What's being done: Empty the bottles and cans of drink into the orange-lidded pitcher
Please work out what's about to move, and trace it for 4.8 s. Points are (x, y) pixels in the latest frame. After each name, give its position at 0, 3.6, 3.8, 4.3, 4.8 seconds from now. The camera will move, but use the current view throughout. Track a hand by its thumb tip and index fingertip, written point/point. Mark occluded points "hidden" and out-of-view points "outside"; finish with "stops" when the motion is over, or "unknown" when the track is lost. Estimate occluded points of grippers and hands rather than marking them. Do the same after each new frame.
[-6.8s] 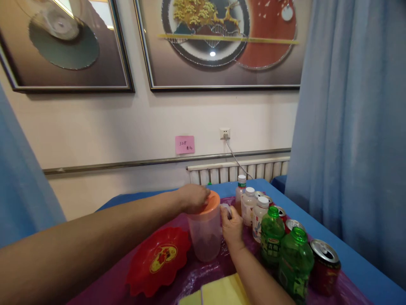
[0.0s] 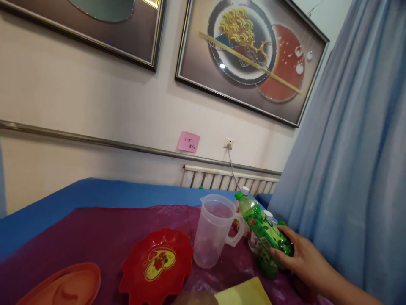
green plastic tea bottle: (265, 227) (230, 198) (233, 199) (248, 195) (228, 264)
right hand: (272, 247)/(270, 228) (238, 194)/(227, 191) (246, 194)/(232, 189) (258, 215)/(259, 193) (231, 301)/(228, 272)

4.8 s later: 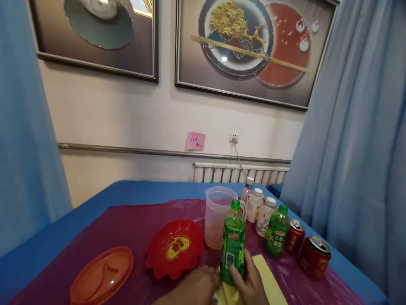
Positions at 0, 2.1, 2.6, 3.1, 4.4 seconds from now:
green plastic tea bottle: (233, 242) (135, 198) stops
orange pitcher lid: (103, 275) (103, 275) (103, 275) (112, 267) (140, 275)
left hand: outside/(220, 297) (112, 233)/(110, 227) (117, 226)/(114, 219) (112, 286)/(116, 246) unknown

